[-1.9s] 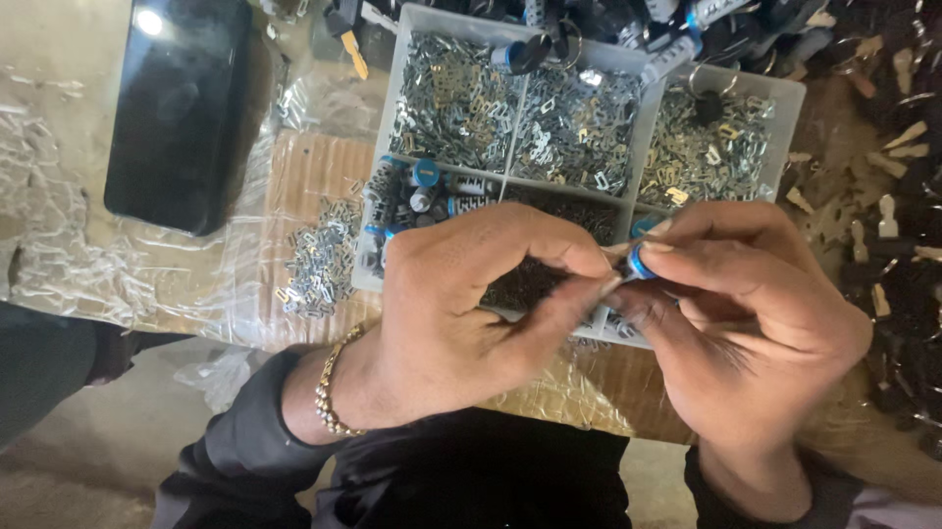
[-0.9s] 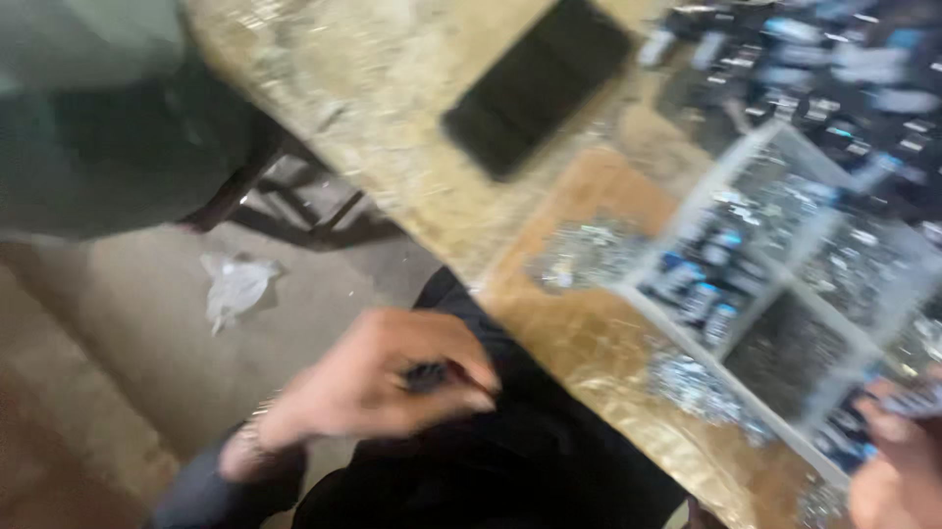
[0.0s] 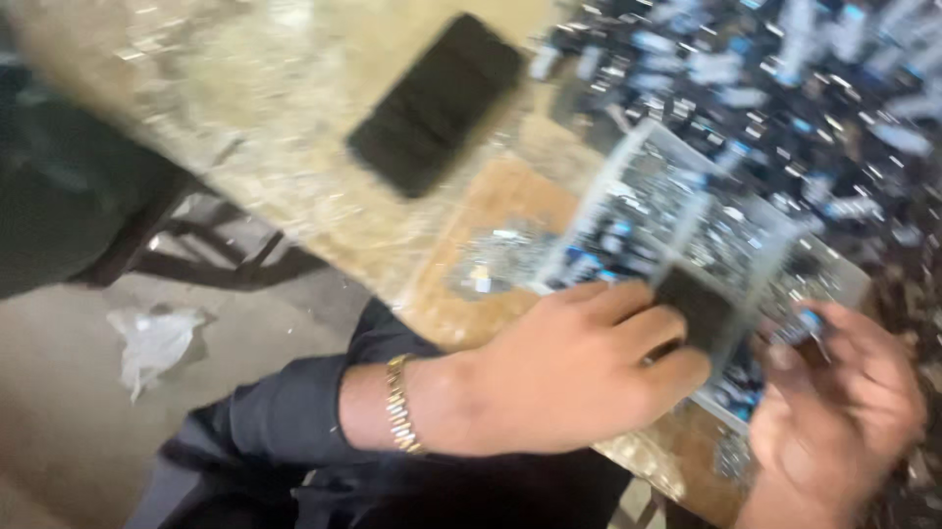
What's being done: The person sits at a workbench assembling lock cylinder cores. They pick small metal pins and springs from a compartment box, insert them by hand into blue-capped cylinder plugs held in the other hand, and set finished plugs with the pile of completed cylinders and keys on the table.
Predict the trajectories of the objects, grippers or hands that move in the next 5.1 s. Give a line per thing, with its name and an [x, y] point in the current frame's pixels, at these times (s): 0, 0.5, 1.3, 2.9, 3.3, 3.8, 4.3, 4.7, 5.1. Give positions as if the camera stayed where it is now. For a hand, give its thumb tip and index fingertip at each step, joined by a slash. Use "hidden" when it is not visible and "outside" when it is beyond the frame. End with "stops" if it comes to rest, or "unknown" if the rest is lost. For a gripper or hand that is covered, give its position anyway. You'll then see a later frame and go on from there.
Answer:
blue-capped cylinder plug: [799, 329] [744, 337] [757, 340] [675, 505] outside outside outside outside outside
pair of black-headed keys on a ring: hidden hidden hidden [473, 517] [574, 521] [679, 525] [772, 528] [756, 507] [756, 507]
left hand: [651, 385]/[675, 362] [701, 339]/[709, 321] [748, 353]/[747, 326] [484, 505]/[505, 500] [456, 460]/[465, 453] [471, 435]/[478, 424] outside outside [262, 419]/[250, 402]
right hand: [776, 351]/[824, 323] [726, 363]/[768, 334] [736, 359]/[786, 324] [661, 501]/[671, 463] unknown

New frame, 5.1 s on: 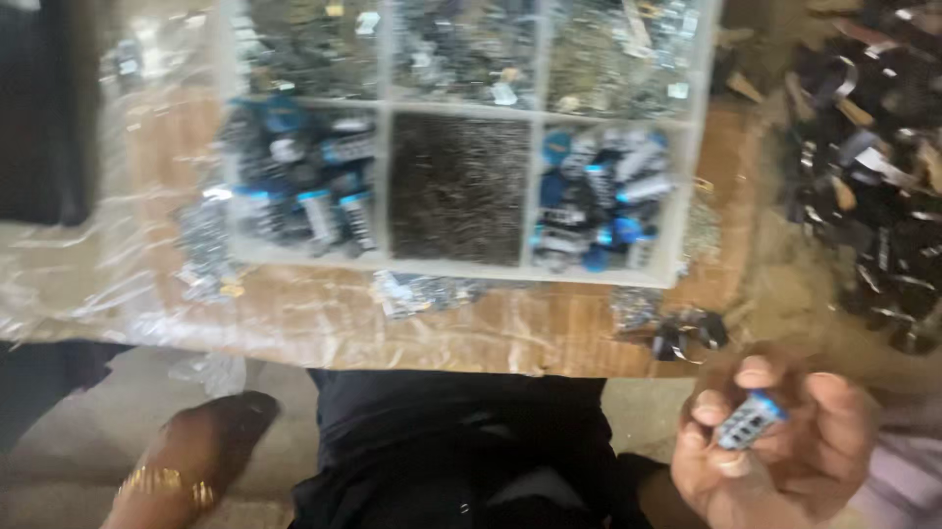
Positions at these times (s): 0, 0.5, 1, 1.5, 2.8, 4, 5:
blue-capped cylinder plug: [748, 422] [537, 403] [533, 420] [517, 424] [421, 463] [490, 398] [459, 424]
left hand: [270, 425]/[256, 415] [326, 331]/[263, 248] [323, 342]/[270, 279] [325, 364]/[307, 309] [395, 499]/[387, 446] [455, 399]/[442, 397] [418, 432]/[407, 430]
right hand: [712, 459]/[789, 413] [559, 431]/[556, 382] [536, 424]/[516, 369] [524, 447]/[528, 407] [419, 498]/[408, 441] [487, 432]/[497, 370] [470, 447]/[465, 385]

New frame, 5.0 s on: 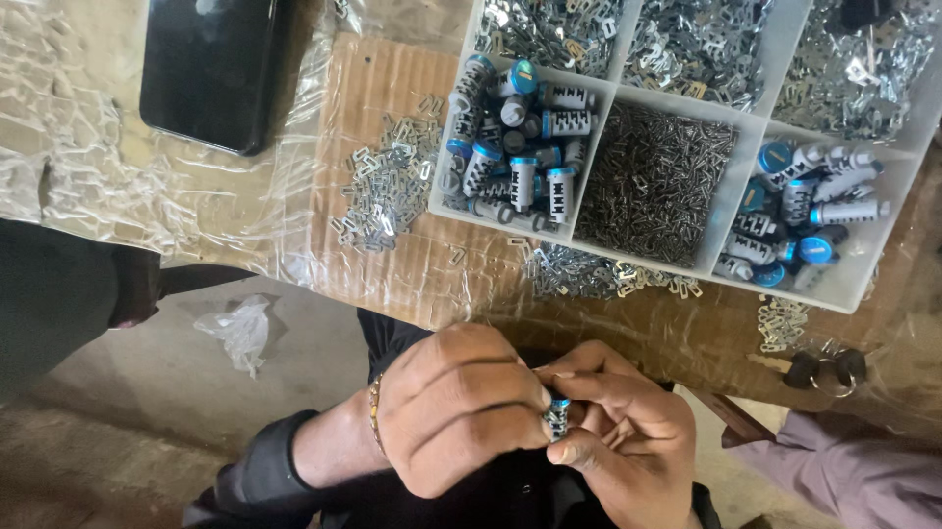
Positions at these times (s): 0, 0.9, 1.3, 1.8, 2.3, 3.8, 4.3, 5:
blue-capped cylinder plug: [556, 417] [690, 402] [620, 403] [619, 401] [520, 440] [645, 449] [635, 421] [629, 440]
left hand: [541, 415]/[548, 409] [451, 323]/[444, 288] [470, 374]/[481, 360] [618, 420]/[633, 409] [514, 431]/[517, 387] [517, 371]/[545, 367] [623, 452]/[665, 427] [644, 463]/[655, 445]
right hand: [565, 441]/[567, 379] [682, 430]/[720, 391] [610, 436]/[642, 379] [605, 435]/[634, 383] [544, 430]/[539, 398] [634, 467]/[661, 414] [614, 454]/[645, 410] [611, 471]/[651, 439]

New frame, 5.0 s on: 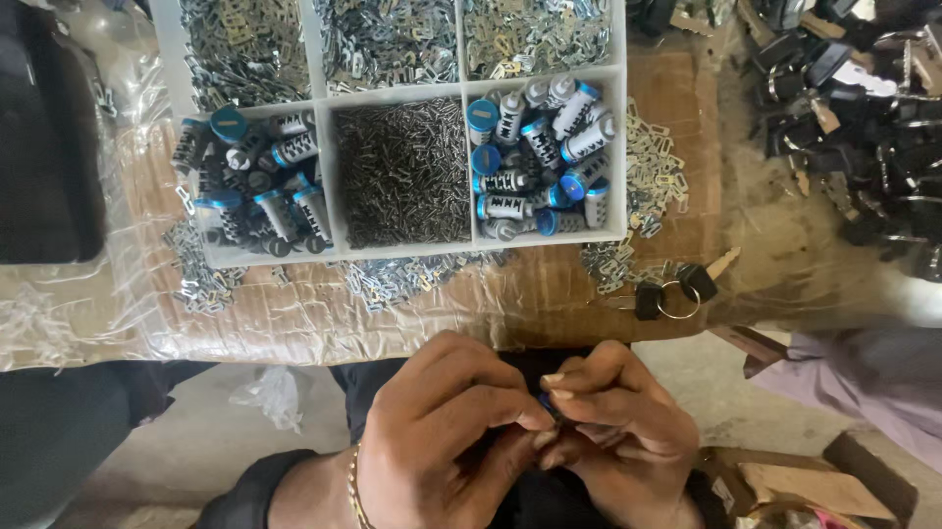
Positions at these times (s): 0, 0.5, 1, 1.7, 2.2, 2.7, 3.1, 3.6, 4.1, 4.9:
blue-capped cylinder plug: [551, 411] [553, 415] [536, 408] [571, 433] [671, 414] [568, 398] [509, 438] [606, 392] [585, 391] [542, 388]
left hand: [535, 434]/[525, 417] [529, 438]/[549, 430] [510, 446]/[508, 414] [551, 426]/[563, 378] [560, 342]/[566, 271] [515, 425]/[514, 420] [497, 457]/[494, 405] [531, 336]/[507, 264] [472, 386]/[472, 362] [499, 431]/[510, 410]
right hand: [544, 446]/[564, 405] [560, 444]/[565, 395] [535, 441]/[544, 384] [578, 462]/[585, 412] [672, 457]/[700, 402] [568, 434]/[583, 373] [523, 467]/[518, 429] [619, 422]/[637, 370] [593, 421]/[606, 373] [539, 414]/[546, 372]

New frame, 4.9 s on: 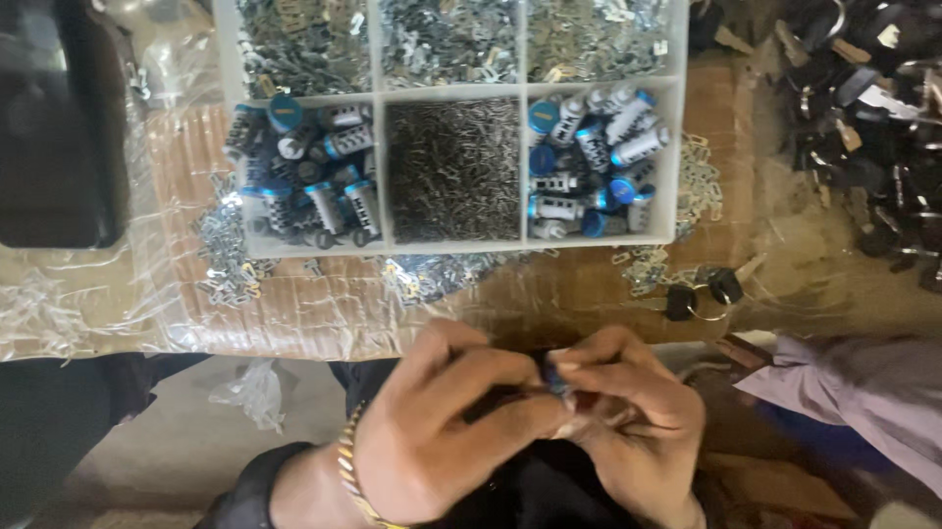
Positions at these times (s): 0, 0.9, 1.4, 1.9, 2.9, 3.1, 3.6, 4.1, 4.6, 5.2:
blue-capped cylinder plug: [559, 388] [572, 386] [609, 390] [635, 424] [555, 385] [548, 398] [627, 429] hidden hidden hidden
pair of black-headed keys on a ring: [702, 295] [702, 295] [702, 295] [702, 295] [702, 295] [702, 295] [702, 295] [687, 364] hidden hidden
left hand: [526, 430]/[543, 409] [526, 421]/[539, 400] [521, 351]/[550, 280] [530, 372]/[552, 333] [507, 436]/[539, 402] [529, 436]/[556, 433] [654, 461]/[684, 385] [648, 391]/[662, 345] [614, 284]/[623, 298] [503, 507]/[495, 499]
right hand: [556, 414]/[565, 373] [566, 417]/[578, 365] [609, 414]/[626, 363] [621, 453]/[640, 390] [542, 403]/[558, 356] [565, 421]/[568, 384] [644, 463]/[652, 416] [839, 267]/[860, 241] [540, 266]/[543, 239] [550, 379]/[550, 347]

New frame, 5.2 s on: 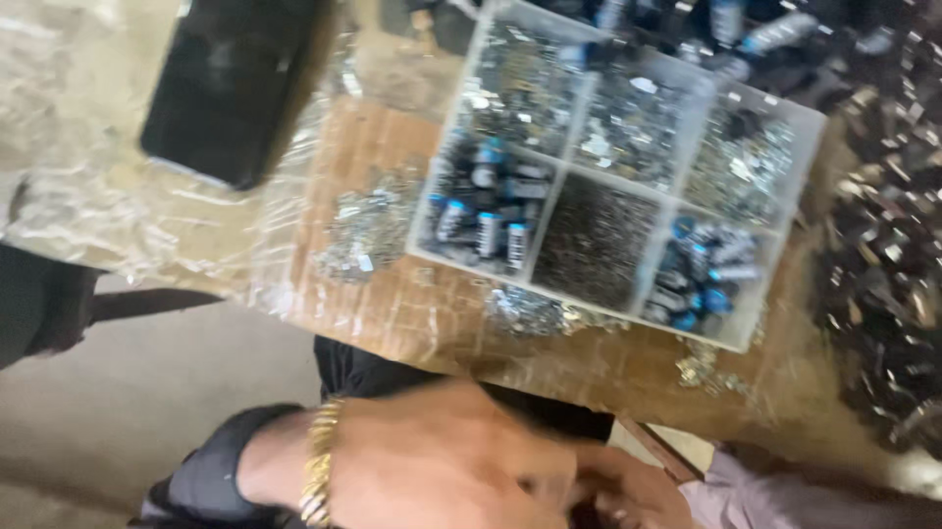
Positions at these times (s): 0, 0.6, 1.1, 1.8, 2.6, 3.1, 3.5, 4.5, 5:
blue-capped cylinder plug: hidden [670, 295] [741, 217] [696, 252] [679, 267] [672, 250] [696, 236] [661, 267] [652, 259]
left hand: outside [554, 250]/[559, 238] [586, 254]/[596, 230] [606, 266]/[605, 240] [660, 259]/[660, 233] [658, 255]/[657, 232] [624, 241]/[613, 224] [653, 259]/[629, 243] [657, 262]/[626, 231]
right hand: [558, 439]/[567, 409] [688, 307]/[677, 276] [752, 237]/[776, 197] [673, 268]/[727, 209] [679, 278]/[715, 240] [668, 252]/[694, 216] [684, 266]/[730, 216] [658, 275]/[696, 243] [646, 276]/[678, 247]

